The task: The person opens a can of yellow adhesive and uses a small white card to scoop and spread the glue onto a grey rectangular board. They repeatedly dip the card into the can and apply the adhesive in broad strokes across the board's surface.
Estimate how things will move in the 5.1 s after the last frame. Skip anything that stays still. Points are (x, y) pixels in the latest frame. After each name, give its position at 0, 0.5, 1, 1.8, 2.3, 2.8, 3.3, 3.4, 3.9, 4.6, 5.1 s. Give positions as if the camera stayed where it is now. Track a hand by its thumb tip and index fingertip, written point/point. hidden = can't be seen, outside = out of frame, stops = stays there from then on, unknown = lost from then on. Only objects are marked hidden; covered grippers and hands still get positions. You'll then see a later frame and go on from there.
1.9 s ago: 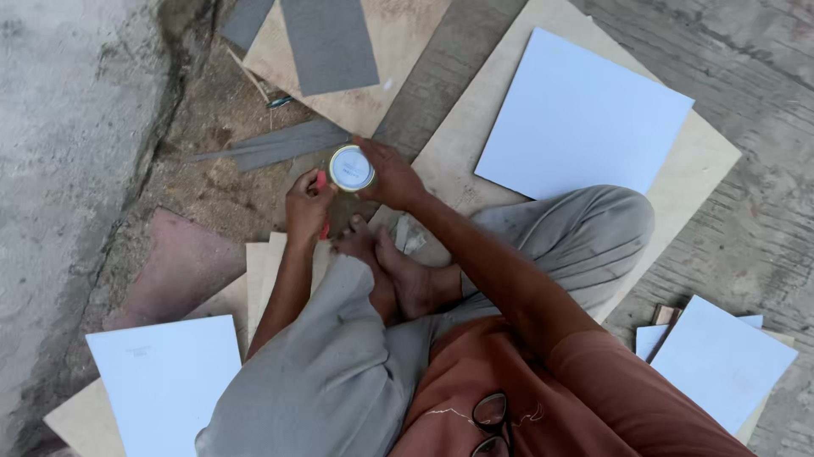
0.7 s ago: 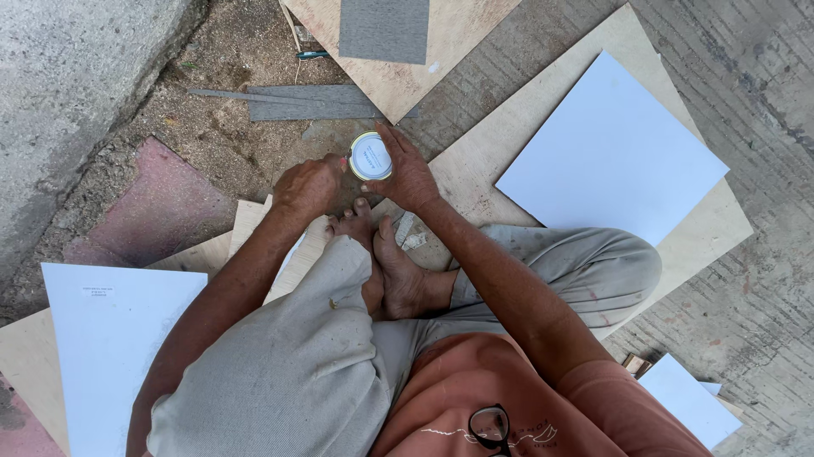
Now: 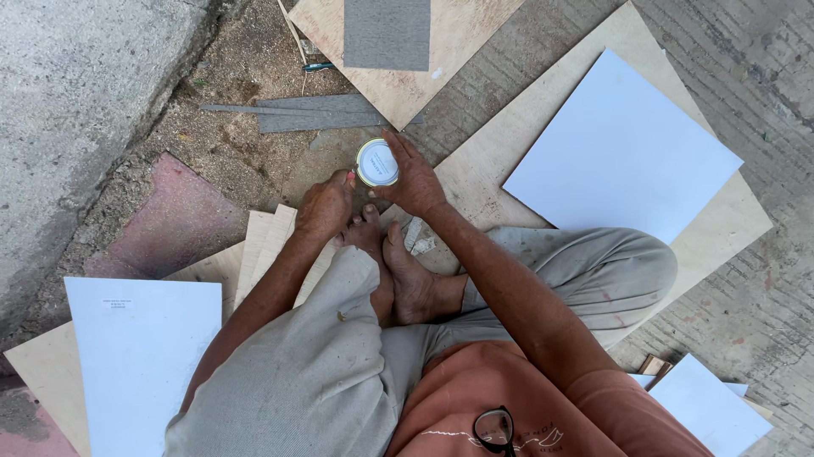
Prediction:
red utility knife: (348, 179) (349, 180) (350, 181) hidden hidden hidden hidden hidden hidden (269, 173) (272, 172)
left hand: (353, 178)/(346, 174) (354, 183)/(348, 190) (353, 185)/(352, 175) (352, 170)/(347, 169) (348, 165)/(347, 163) (351, 137)/(351, 137) (347, 166)/(348, 177) (345, 169)/(343, 175) (351, 173)/(342, 178) (340, 176)/(339, 176) (348, 171)/(346, 167)
right hand: (370, 197)/(384, 124) (372, 201)/(382, 126) (371, 201)/(383, 128) (374, 200)/(376, 123) (361, 198)/(380, 120) (353, 199)/(372, 127) (364, 206)/(379, 131) (362, 204)/(391, 133) (368, 209)/(397, 140) stops

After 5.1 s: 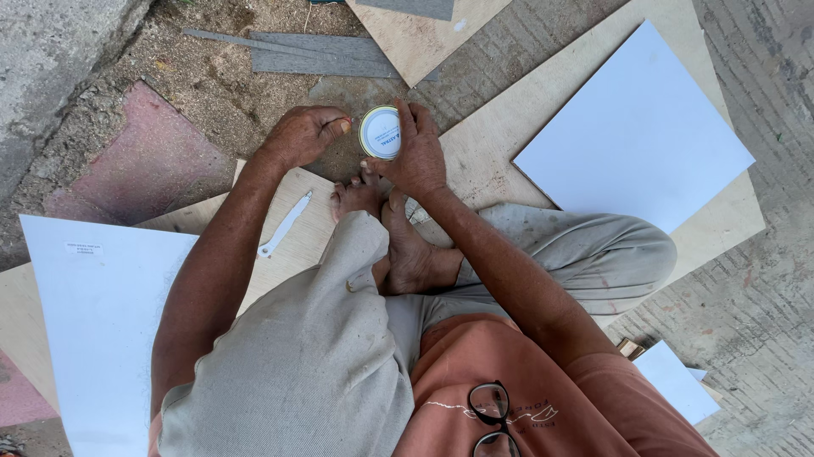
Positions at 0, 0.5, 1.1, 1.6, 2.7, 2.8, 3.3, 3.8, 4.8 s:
round can lid: (382, 132) (380, 129) (380, 128) (384, 127) (382, 132) (382, 134) (379, 138) (453, 114) (460, 77)
red utility knife: (263, 117) (266, 116) (277, 79) hidden hidden hidden hidden hidden hidden
left hand: (350, 125)/(346, 120) (347, 119)/(338, 120) (357, 109)/(358, 103) (351, 126)/(347, 125) (340, 131)/(346, 140) (340, 133)/(347, 142) (335, 144)/(342, 153) (324, 147)/(333, 157) (331, 165)/(324, 160)
right hand: (368, 168)/(400, 97) (369, 168)/(394, 81) (367, 165)/(392, 82) (374, 167)/(390, 86) (367, 155)/(387, 102) (369, 162)/(388, 103) (372, 170)/(384, 107) (481, 114)/(441, 99) (496, 83)/(513, 66)

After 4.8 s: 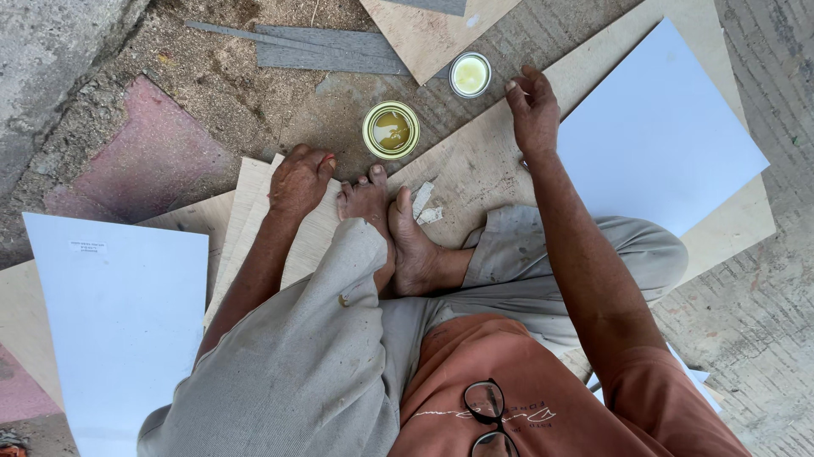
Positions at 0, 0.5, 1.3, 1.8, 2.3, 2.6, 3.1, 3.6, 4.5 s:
thin laminate strip: (270, 38) (248, 35) (247, 101) (224, 109) stops
wide grey laminate strip: (331, 52) (331, 52) (331, 52) (341, 96) (274, 74) (277, 82) (313, 81) (283, 106) (235, 155)
left hand: (335, 161)/(328, 156) (315, 68)/(315, 44) (263, 109)/(260, 98) (311, 128)/(291, 79) (237, 129)/(217, 68) (237, 138)/(210, 83) (269, 135)/(241, 73) (271, 123)/(246, 113) (276, 107)/(267, 110)
right hand: (506, 80)/(523, 62) (462, 206)/(465, 186) (456, 208)/(458, 189) (454, 206)/(457, 187) (463, 206)/(465, 187) (460, 178)/(464, 156) (389, 65)/(385, 47) (385, 160)/(377, 156) (334, 125)/(311, 75)

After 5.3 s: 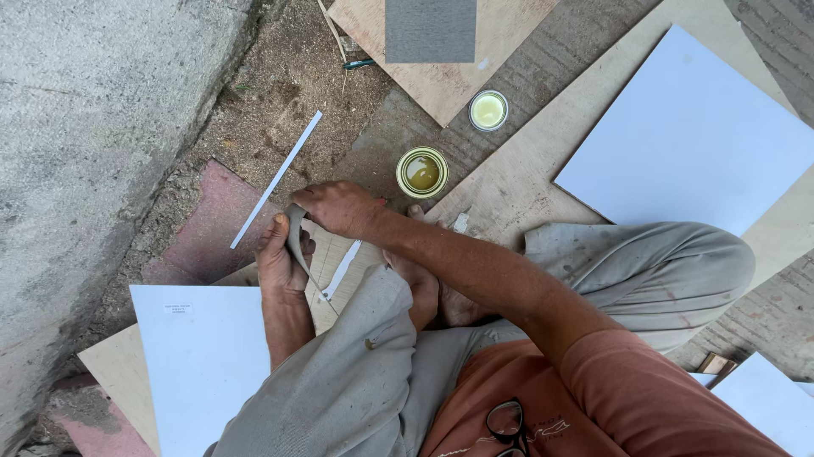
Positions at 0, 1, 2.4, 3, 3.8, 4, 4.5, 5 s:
wide grey laminate strip: (300, 244) (293, 266) (379, 248) stops
small white card: hidden (335, 183) (375, 152) (386, 157) (460, 196) (463, 196) (475, 185) (504, 173)
left hand: (278, 216)/(290, 216) (270, 203)/(275, 199) (385, 165)/(375, 156) (388, 171)/(380, 163) (451, 192)/(449, 187) (455, 197)/(448, 190) (466, 181)/(456, 176) (349, 111)/(341, 73)
right hand: (302, 210)/(292, 193) (327, 168)/(323, 180) (454, 182)/(456, 157) (477, 207)/(476, 190) (457, 195)/(463, 204) (460, 197)/(466, 203) (468, 184)/(479, 198) (500, 173)/(491, 188)

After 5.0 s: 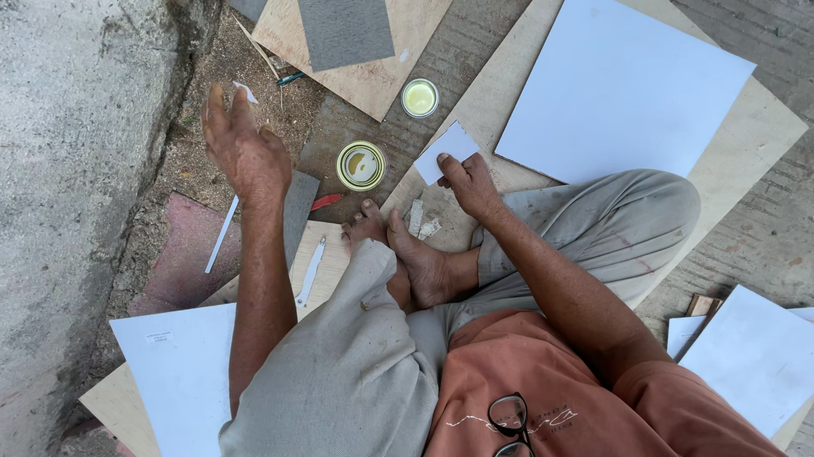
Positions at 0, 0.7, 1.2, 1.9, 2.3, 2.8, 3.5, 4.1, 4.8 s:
small white card: (446, 154) (328, 158) (333, 163) (295, 134) (299, 47) (315, 98) (401, 112) (410, 141) (365, 133)
large grey and white laminate sheet: (623, 91) (623, 91) (623, 91) (623, 91) (623, 91) (623, 91) (623, 91) (721, 99) (609, 111)
small laminate scrap: (246, 91) (251, 62) stops
left hand: (281, 120)/(263, 86) (323, 156)/(315, 151) (323, 161)/(315, 156) (289, 134)/(278, 114) (291, 52)/(283, 22) (313, 87)/(293, 50) (396, 116)/(373, 71) (405, 140)/(390, 107) (364, 132)/(348, 104)
right hand: (440, 154)/(439, 171) (462, 173)/(464, 166) (471, 195)/(473, 188) (514, 194)/(547, 144) (512, 203)/(548, 151) (505, 198)/(528, 146) (484, 134)/(539, 96) (685, 111)/(718, 67) (670, 198)/(706, 174)

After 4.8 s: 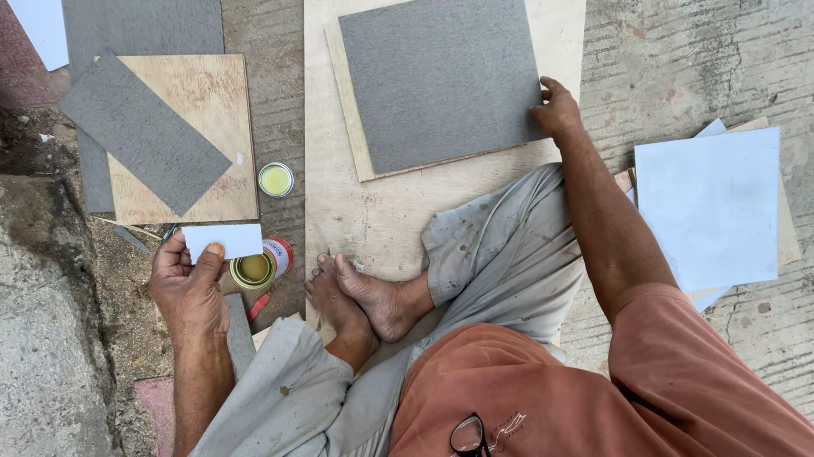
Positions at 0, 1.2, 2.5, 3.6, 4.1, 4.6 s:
adhesive can: (261, 264) (261, 264) (270, 247) (309, 157) stops
small white card: (223, 241) (232, 284) (250, 257) (211, 131) (284, 162) (279, 165)
large grey and white laminate sheet: (440, 80) (446, 97) (433, 105) stops
left hand: (217, 242)/(194, 229) (220, 291)/(220, 287) (231, 265)/(235, 262) (187, 125)/(180, 127) (273, 162)/(268, 160) (264, 166)/(261, 163)
right hand: (531, 113)/(544, 76) (518, 125)/(528, 85) (290, 275)/(262, 221) (398, 161)/(387, 120) (416, 100)/(415, 72) (410, 100)/(410, 74)

